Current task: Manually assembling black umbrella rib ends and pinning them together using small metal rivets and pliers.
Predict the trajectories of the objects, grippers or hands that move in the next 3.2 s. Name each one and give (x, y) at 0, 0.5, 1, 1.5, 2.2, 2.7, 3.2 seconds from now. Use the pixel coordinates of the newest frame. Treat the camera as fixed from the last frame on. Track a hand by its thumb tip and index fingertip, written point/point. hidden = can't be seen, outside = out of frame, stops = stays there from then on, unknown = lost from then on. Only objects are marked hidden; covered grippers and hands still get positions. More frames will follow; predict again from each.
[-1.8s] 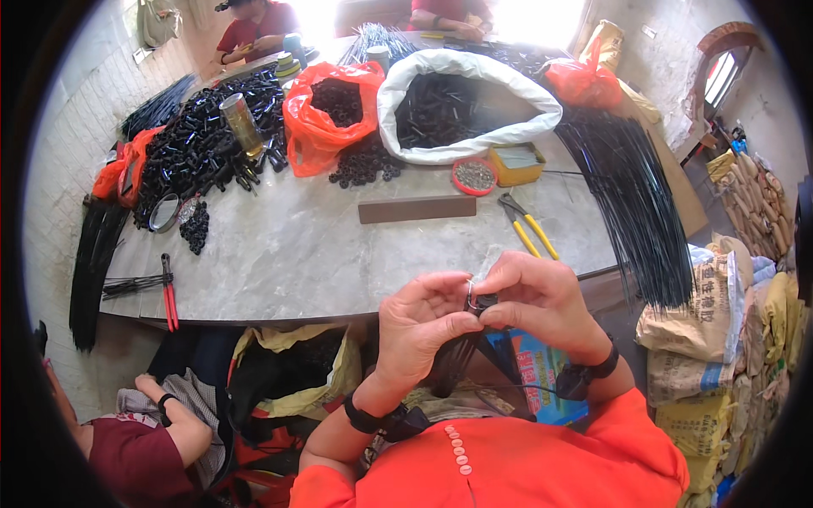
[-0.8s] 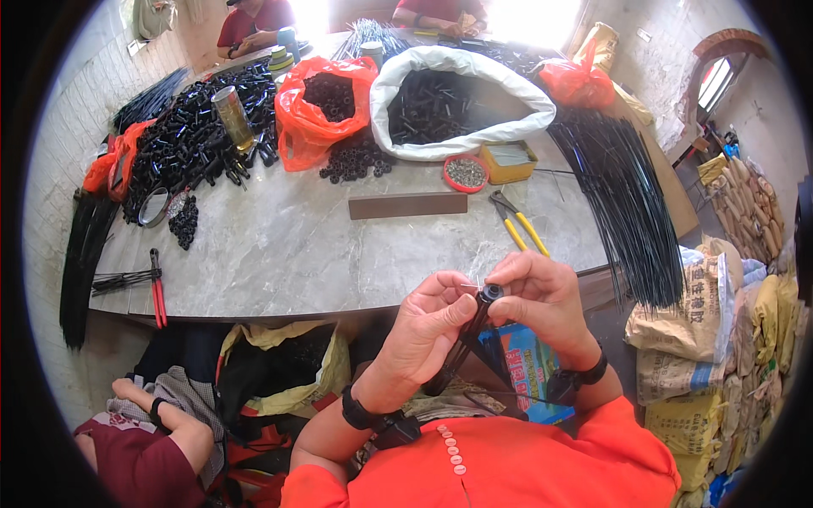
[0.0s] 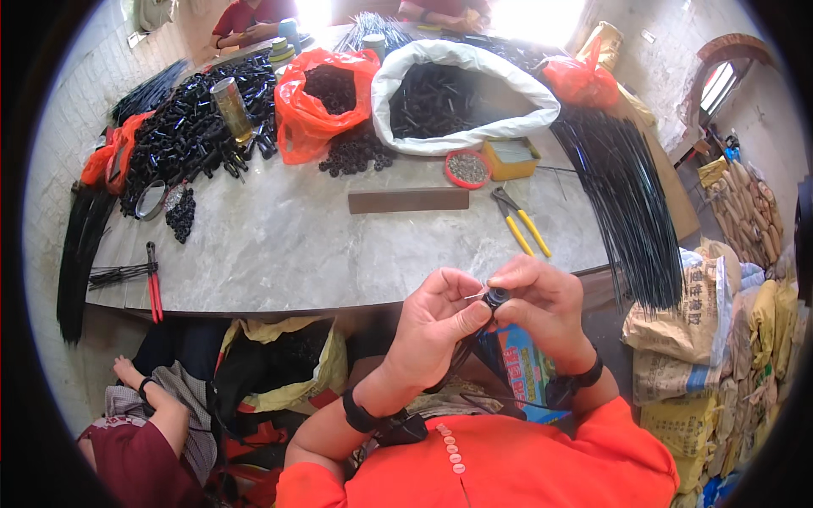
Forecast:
black umbrella rib bundle with round hub: (467, 343) (471, 342) (472, 340) (457, 336) (403, 326) (356, 334) (358, 330)
left hand: (482, 305)/(476, 285) (475, 303)/(482, 292) (485, 305)/(488, 296) (461, 301)/(469, 291) (404, 311)/(384, 288) (364, 349)/(348, 318) (364, 336)/(343, 309)
right hand: (496, 308)/(494, 283) (502, 315)/(498, 290) (502, 316)/(497, 291) (472, 320)/(470, 295) (403, 338)/(409, 303) (372, 351)/(379, 324) (380, 349)/(378, 323)

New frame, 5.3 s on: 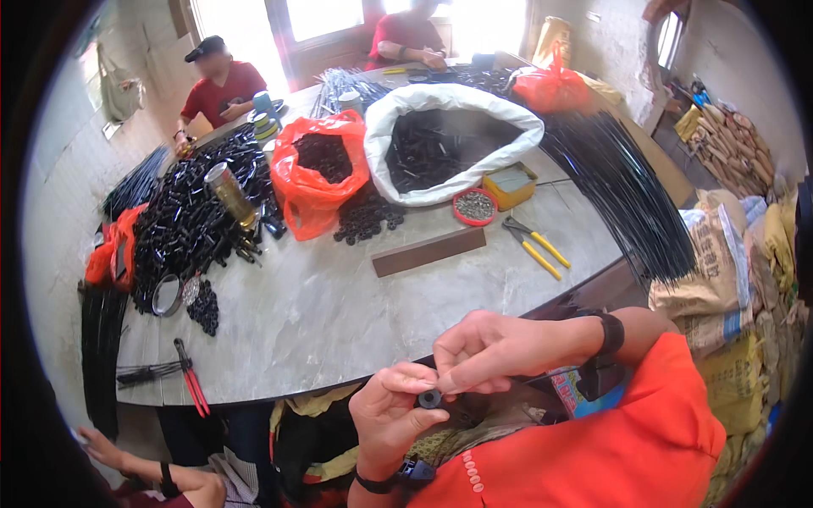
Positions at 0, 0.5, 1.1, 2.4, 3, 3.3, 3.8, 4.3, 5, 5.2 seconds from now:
black umbrella rib bundle with round hub: (431, 399) (469, 371) (470, 359) (459, 365) (470, 368) (481, 384) (480, 384) (446, 357) (446, 367) (447, 365)
yellow-handled pliers: (533, 245) (536, 245) (558, 255) (528, 357) (529, 346) (522, 337) (516, 328) (512, 333) (534, 325) (531, 323)
left hand: (448, 416)/(428, 386) (462, 375)/(448, 351) (479, 367)/(463, 346) (472, 370)/(452, 354) (476, 375)/(462, 355) (474, 372)/(459, 352) (471, 369)/(452, 349) (456, 364)/(436, 349) (461, 373)/(437, 358) (464, 372)/(436, 358)
right hand: (449, 384)/(456, 386) (531, 271)/(536, 241) (565, 257)/(546, 265) (544, 373)/(522, 351) (552, 357)/(519, 334) (552, 340)/(515, 328) (545, 327)/(513, 313) (533, 319)/(519, 313) (542, 340)/(528, 316) (538, 352)/(530, 315)

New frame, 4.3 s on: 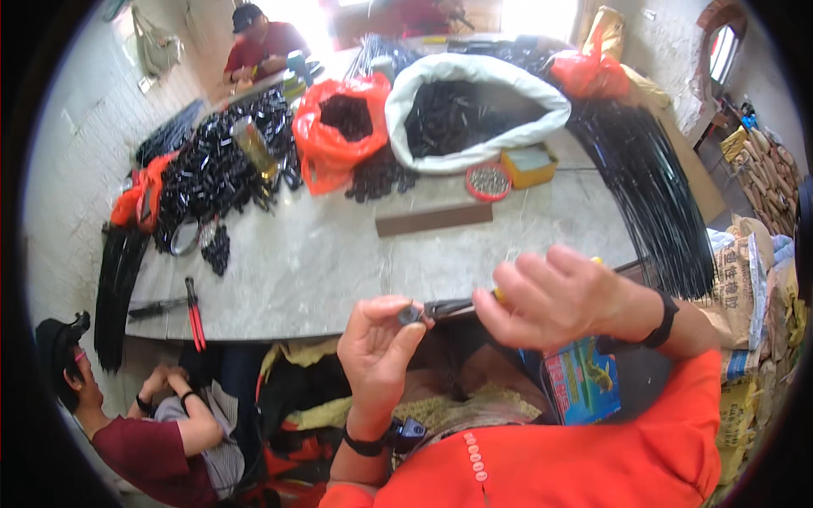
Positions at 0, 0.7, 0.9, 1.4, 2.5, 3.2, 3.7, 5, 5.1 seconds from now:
black umbrella rib bundle with round hub: (412, 316) (407, 327) (409, 324) (446, 330) (467, 314) (458, 331) stops
yellow-handled pliers: (476, 304) (494, 300) (495, 299) (514, 338) (527, 323) (501, 312) (501, 303) (509, 324) (509, 324)
left hand: (420, 325)/(403, 306) (421, 336)/(400, 315) (424, 335)/(400, 316) (456, 342)/(438, 313) (469, 328)/(455, 302) (449, 307)/(436, 284) (448, 294)/(434, 272) (448, 291)/(445, 266) (447, 290)/(444, 266)
right hand: (508, 295)/(489, 284) (509, 318)/(495, 288) (505, 332)/(501, 289) (530, 373)/(520, 333) (536, 351)/(534, 297) (524, 353)/(513, 312) (527, 321)/(521, 272) (532, 341)/(503, 337) (532, 339)/(501, 336)

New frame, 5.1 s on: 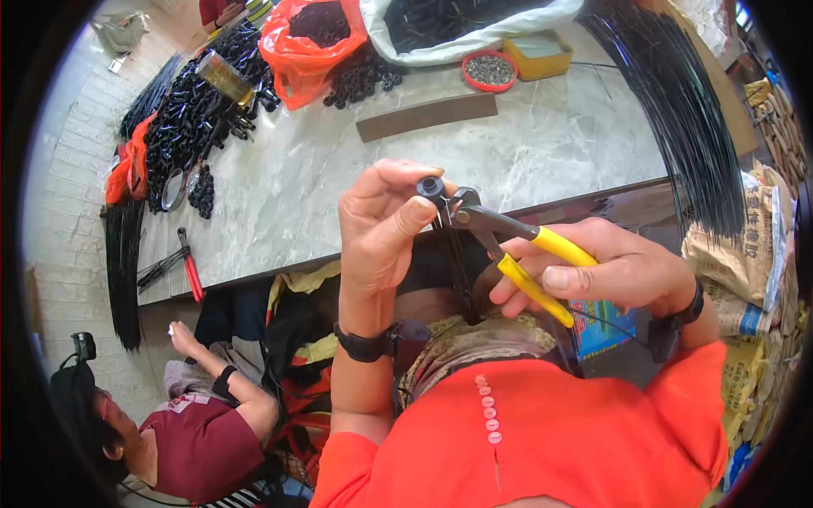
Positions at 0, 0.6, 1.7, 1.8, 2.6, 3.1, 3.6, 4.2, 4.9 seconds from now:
yellow-handled pliers: (514, 248) (511, 252) (503, 259) (505, 261) (519, 250) (517, 250) (509, 254) (521, 223) (514, 215)
left hand: (431, 203)/(427, 172) (428, 209)/(427, 179) (423, 214)/(421, 179) (422, 213)/(421, 181) (425, 211)/(427, 179) (421, 199)/(423, 171) (417, 203)/(419, 174) (433, 219)/(431, 184) (439, 221)/(422, 191)
right hand: (545, 272)/(506, 262) (543, 270)/(500, 271) (520, 279)/(489, 276) (520, 280)/(492, 279) (521, 277)/(503, 268) (530, 277)/(518, 267) (525, 277)/(505, 273) (539, 253)/(521, 194) (542, 227)/(518, 177)

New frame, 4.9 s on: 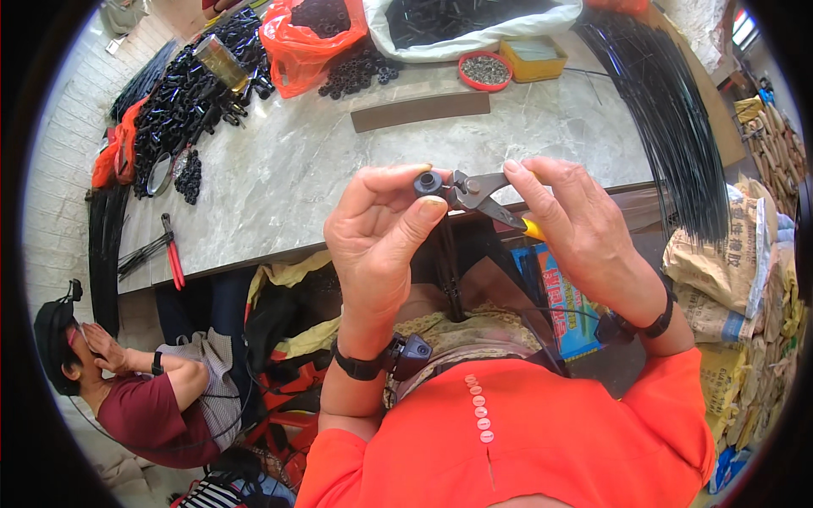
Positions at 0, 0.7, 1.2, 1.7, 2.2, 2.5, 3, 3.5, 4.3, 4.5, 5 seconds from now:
black umbrella rib bundle with round hub: (443, 244) (440, 241) (438, 239) (439, 237) (405, 202) (414, 195) (414, 184) stops
yellow-handled pliers: (508, 203) (502, 194) (502, 190) (505, 189) (518, 143) (526, 141) (522, 137) (525, 140) (541, 144) stops
left hand: (436, 203)/(421, 172) (429, 203)/(414, 172) (427, 200)/(412, 169) (430, 198)/(415, 172) (394, 180)/(389, 156) (418, 164)/(403, 132) (719, 393)/(722, 319) (390, 165)/(398, 159) (374, 174)/(371, 166) stops
right hand: (534, 218)/(515, 165) (536, 209)/(508, 155) (536, 204)/(506, 153) (529, 196)/(517, 158) (516, 164)/(531, 139) (516, 155)/(537, 133) (515, 154)/(533, 130) (515, 157)/(534, 134) (504, 74)/(503, 70) (500, 72)/(496, 68) (505, 77)/(494, 66)

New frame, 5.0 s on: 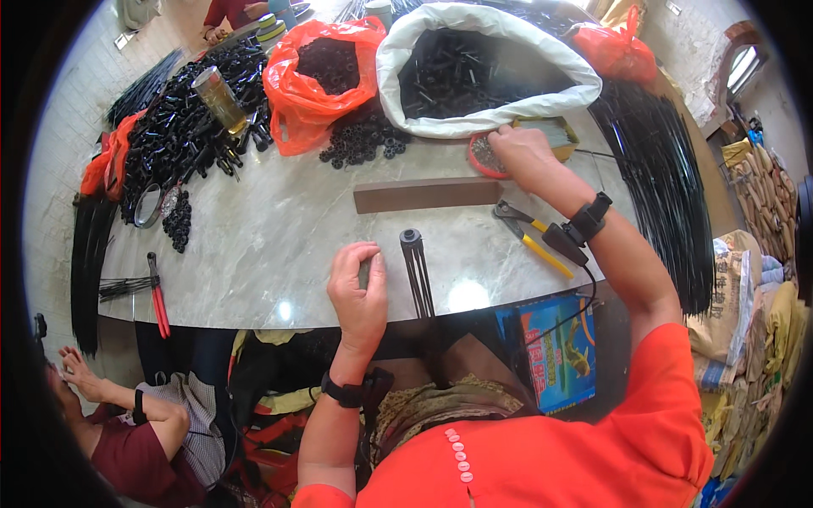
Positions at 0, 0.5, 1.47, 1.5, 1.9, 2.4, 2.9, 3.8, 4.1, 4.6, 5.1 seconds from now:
black umbrella rib bundle with round hub: (420, 286) (420, 286) (421, 322) (420, 324) (408, 334) (394, 348) (390, 351) (391, 350) (391, 350) (396, 355) (392, 349)
left hand: (377, 259)/(375, 254) (384, 251)/(383, 232) (420, 330)/(424, 270) (417, 332)/(421, 270) (404, 345)/(406, 283) (380, 349)/(372, 280) (368, 352)/(362, 286) unknown
right hand: (512, 157)/(502, 145) (500, 145)/(501, 144) (536, 224)/(528, 219) (534, 229)/(528, 224) (510, 261)/(497, 239) (521, 179)/(502, 179) (484, 258)/(485, 252) (496, 217)/(488, 224) (519, 236)/(507, 236) (521, 262)/(505, 251) (520, 271)/(504, 264)

